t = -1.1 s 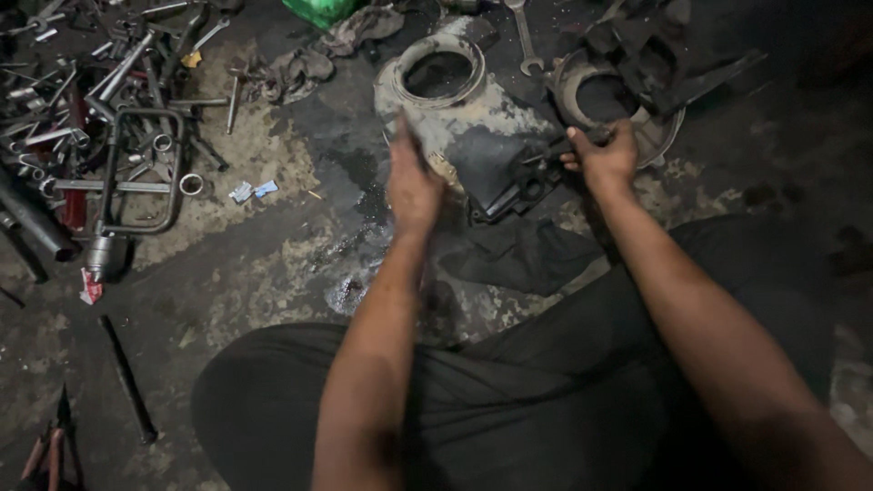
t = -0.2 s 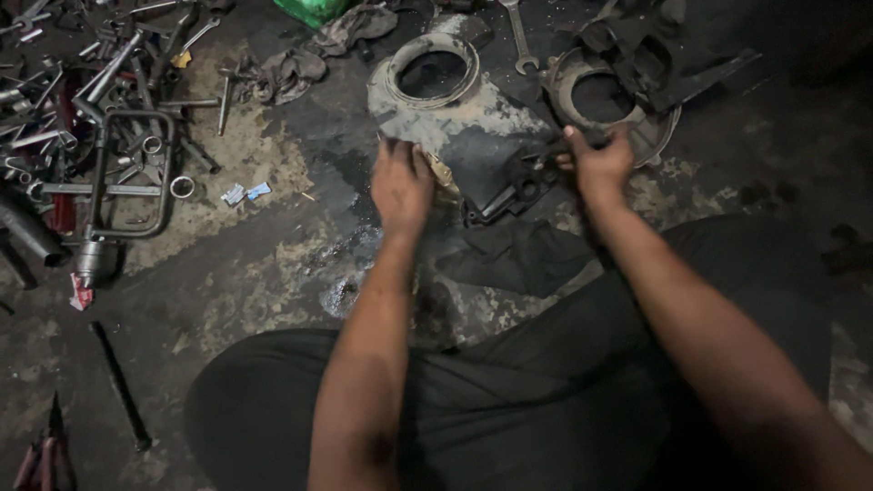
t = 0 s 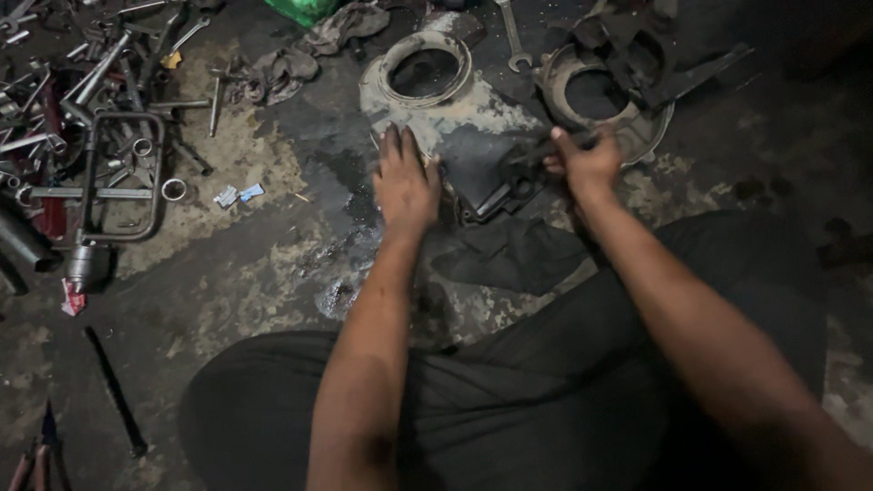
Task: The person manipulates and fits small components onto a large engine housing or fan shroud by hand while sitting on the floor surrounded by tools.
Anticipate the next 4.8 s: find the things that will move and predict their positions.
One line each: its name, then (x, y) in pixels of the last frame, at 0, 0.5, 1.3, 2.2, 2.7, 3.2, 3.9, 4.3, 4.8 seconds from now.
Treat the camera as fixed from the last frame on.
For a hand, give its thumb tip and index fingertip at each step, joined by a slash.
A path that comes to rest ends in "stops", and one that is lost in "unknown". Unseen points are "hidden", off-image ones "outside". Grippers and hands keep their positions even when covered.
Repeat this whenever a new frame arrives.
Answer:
left hand: (436, 157)/(404, 127) (449, 175)/(409, 128) (450, 168)/(411, 121) (456, 175)/(408, 126) (462, 181)/(409, 124) (465, 192)/(411, 125) stops
right hand: (556, 132)/(579, 128) (545, 145)/(563, 145) (546, 137)/(561, 146) (563, 130)/(576, 139) (553, 141)/(566, 143) stops

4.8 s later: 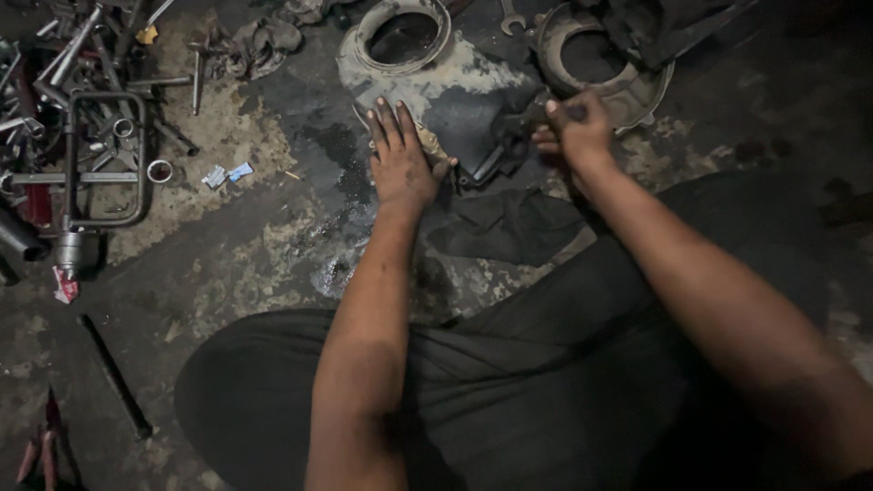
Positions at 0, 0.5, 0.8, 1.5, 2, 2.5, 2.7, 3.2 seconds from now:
right hand: (551, 103)/(564, 107) (550, 102)/(562, 106) (555, 98)/(569, 97) (548, 104)/(559, 103) (553, 96)/(566, 99) (555, 94)/(572, 98) (555, 99)/(572, 98) (570, 95)/(585, 94)

